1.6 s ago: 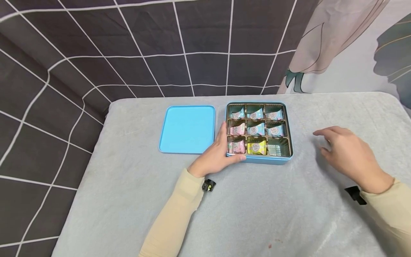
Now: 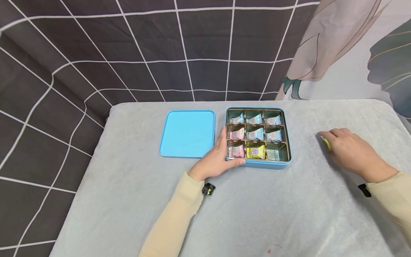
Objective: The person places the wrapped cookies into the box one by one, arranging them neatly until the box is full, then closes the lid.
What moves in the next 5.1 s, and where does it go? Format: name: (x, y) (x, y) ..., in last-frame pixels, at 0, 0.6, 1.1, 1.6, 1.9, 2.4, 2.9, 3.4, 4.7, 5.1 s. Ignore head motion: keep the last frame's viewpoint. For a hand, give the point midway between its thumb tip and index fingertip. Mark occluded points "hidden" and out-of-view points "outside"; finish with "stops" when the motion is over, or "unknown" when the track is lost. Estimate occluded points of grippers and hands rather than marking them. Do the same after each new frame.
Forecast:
yellow wrapped cookie: (329, 145) (328, 145) (331, 145) (337, 143) (342, 140) (345, 139) (345, 139) (342, 137) (332, 135) (328, 134)
right hand: (330, 141) (330, 143) (330, 147) (336, 144) (341, 142) (345, 142) (349, 140) (348, 138) (341, 135) (338, 136)

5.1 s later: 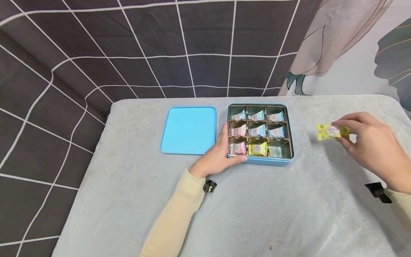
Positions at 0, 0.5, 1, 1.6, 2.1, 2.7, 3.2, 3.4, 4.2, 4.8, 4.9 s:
yellow wrapped cookie: (333, 131) (326, 131) (315, 134) (307, 138) (301, 141) (293, 145) (287, 147) (286, 147) (281, 149) stops
right hand: (343, 133) (334, 134) (325, 136) (316, 140) (309, 143) (301, 146) (293, 149) (291, 149) (286, 150) stops

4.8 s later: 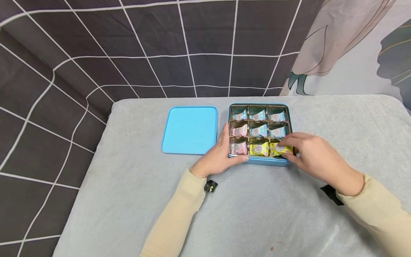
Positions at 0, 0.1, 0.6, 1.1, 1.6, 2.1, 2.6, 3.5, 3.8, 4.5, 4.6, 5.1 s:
right hand: (285, 151) (284, 151) (283, 150) (282, 148) (283, 149) (286, 150) (287, 149) (285, 146) (283, 137) (259, 136) (255, 136) (240, 140)

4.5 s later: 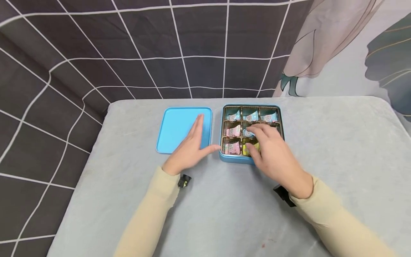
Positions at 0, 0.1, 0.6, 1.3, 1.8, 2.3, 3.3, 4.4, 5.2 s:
blue square tin lid: (184, 131) (184, 131) (184, 131) (184, 131) (184, 131) (186, 131) (183, 130) (175, 121) (176, 121)
left hand: (213, 129) (208, 127) (183, 125) (166, 128) (164, 132) (165, 134) (163, 132) (152, 115) (151, 113)
right hand: (251, 136) (247, 137) (231, 140) (201, 150) (192, 149) (196, 142) (197, 140) (200, 135) (197, 137)

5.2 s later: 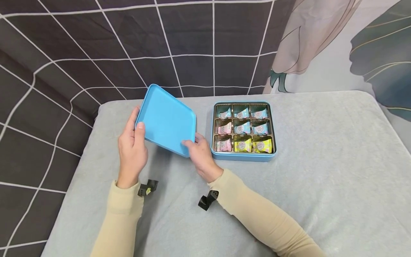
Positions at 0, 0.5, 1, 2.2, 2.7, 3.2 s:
blue square tin lid: (166, 121) (164, 125) (162, 118) (201, 105) (219, 102) (228, 100)
left hand: (140, 114) (134, 112) (130, 108) (178, 120) (197, 124) (196, 111)
right hand: (188, 136) (188, 127) (196, 106) (238, 80) (252, 70) (261, 67)

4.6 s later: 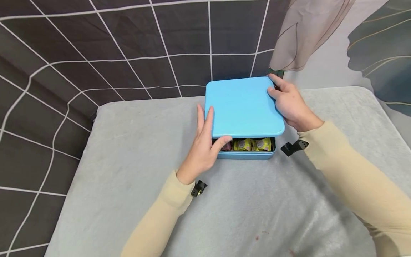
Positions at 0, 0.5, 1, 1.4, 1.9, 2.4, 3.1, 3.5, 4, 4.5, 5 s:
blue square tin lid: (243, 108) (245, 112) (244, 117) (244, 120) (244, 122) stops
left hand: (226, 122) (227, 125) (230, 129) (232, 131) (233, 133) (231, 135) (231, 136) (228, 138) (224, 134) (225, 109) (226, 110)
right hand: (273, 77) (275, 83) (270, 91) (270, 94) (269, 98) (268, 100) (267, 102) unknown

